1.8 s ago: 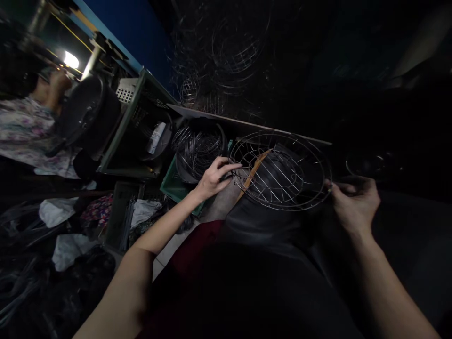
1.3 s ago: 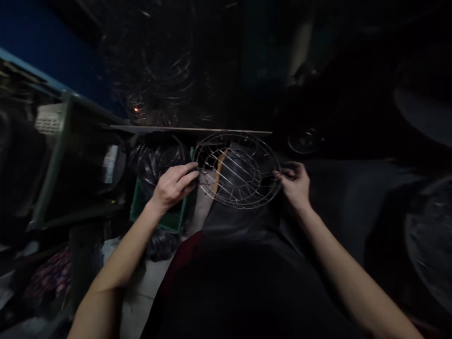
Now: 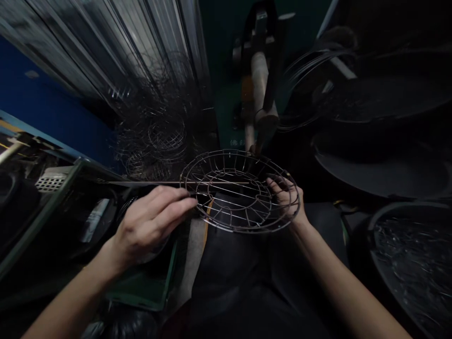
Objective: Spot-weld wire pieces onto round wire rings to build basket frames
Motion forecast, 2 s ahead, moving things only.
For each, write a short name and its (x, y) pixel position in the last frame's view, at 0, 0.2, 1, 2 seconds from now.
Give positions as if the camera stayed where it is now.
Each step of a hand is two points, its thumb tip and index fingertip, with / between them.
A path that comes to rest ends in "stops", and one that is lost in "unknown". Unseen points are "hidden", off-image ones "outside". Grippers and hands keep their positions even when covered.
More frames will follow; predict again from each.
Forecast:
round wire basket with barred base: (239, 191) (247, 173) (229, 169) (240, 168)
right hand: (266, 179)/(266, 177) (268, 169)/(272, 168) (259, 155)/(265, 157) (267, 149)/(272, 150)

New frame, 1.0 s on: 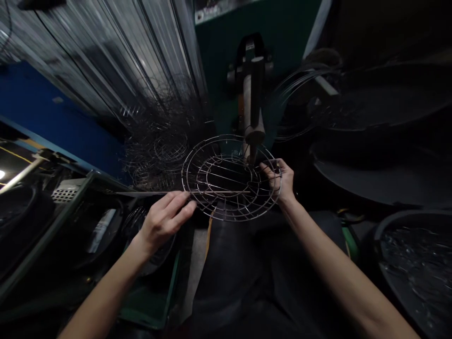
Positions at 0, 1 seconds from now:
round wire basket with barred base: (231, 178) (242, 177)
left hand: (188, 204)/(197, 204) (195, 211)/(205, 206)
right hand: (261, 163)/(267, 165) (268, 158)/(274, 158)

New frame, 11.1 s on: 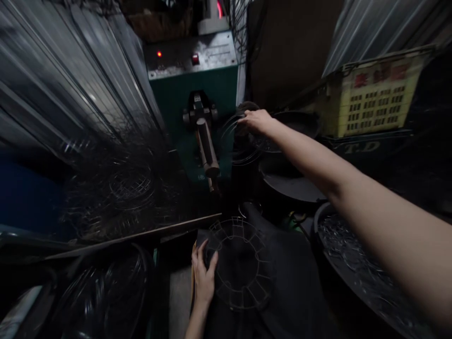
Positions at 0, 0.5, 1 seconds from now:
round wire basket frame with radial loops: (239, 264) (237, 255) (254, 250)

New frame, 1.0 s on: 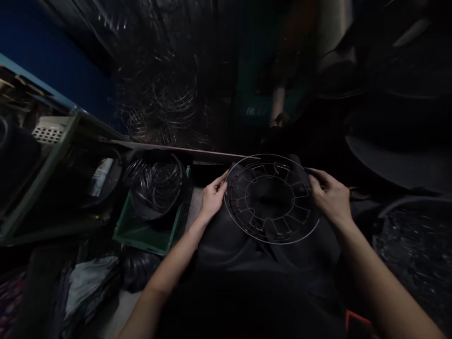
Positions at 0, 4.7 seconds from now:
round wire basket frame with radial loops: (270, 199) (272, 213)
left hand: (227, 183)/(228, 173) (238, 205)/(239, 190)
right hand: (309, 175)/(302, 168) (313, 200)/(305, 182)

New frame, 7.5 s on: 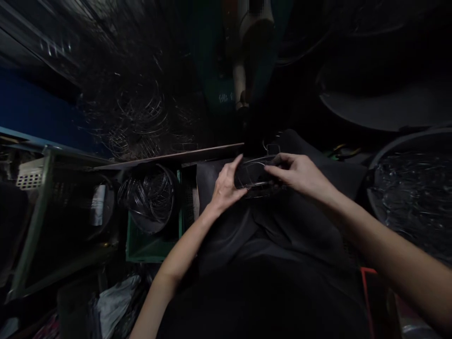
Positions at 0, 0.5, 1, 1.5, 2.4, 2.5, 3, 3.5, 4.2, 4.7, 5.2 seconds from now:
round wire basket frame with radial loops: (260, 173) (264, 160) (264, 141) (264, 132) (253, 124) (252, 126) (263, 151) (268, 171) (269, 170) (266, 153) (268, 146)
left hand: (249, 184)/(239, 153) (246, 173)/(253, 149) (243, 158)/(250, 135) (243, 149)/(249, 129) (238, 140)/(238, 123) (235, 139)/(235, 123) (249, 169)/(249, 157) (254, 183)/(254, 165) (251, 181)/(252, 162) (248, 167)/(250, 148) (249, 161)/(250, 146)
right hand: (266, 167)/(269, 170) (264, 161)/(266, 159) (264, 149)/(265, 148) (264, 142)/(264, 141) (256, 136)/(255, 134) (260, 135)/(260, 130) (267, 165)/(264, 161) (271, 179)/(268, 179) (293, 170)/(292, 171) (264, 159)/(263, 160) (267, 155)/(264, 153)

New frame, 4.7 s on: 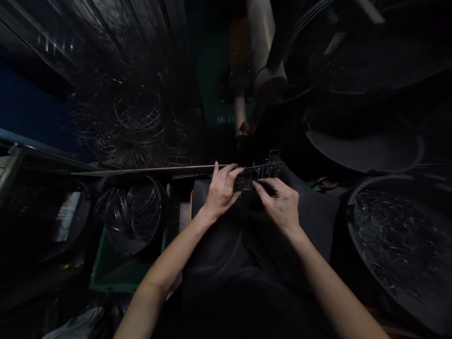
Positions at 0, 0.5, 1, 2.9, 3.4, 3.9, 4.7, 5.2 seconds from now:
round wire basket frame with radial loops: (257, 175) (260, 168) (260, 162) (248, 188) (244, 186) (257, 182) (259, 168) (262, 157)
left hand: (239, 186)/(242, 169) (241, 180)/(243, 167) (242, 175)/(243, 162) (237, 199)/(230, 169) (229, 198)/(224, 169) (237, 193)/(249, 173) (237, 181)/(248, 159) (241, 170)/(248, 151)
right hand: (255, 181)/(254, 181) (258, 177)/(256, 174) (257, 171)/(256, 169) unknown

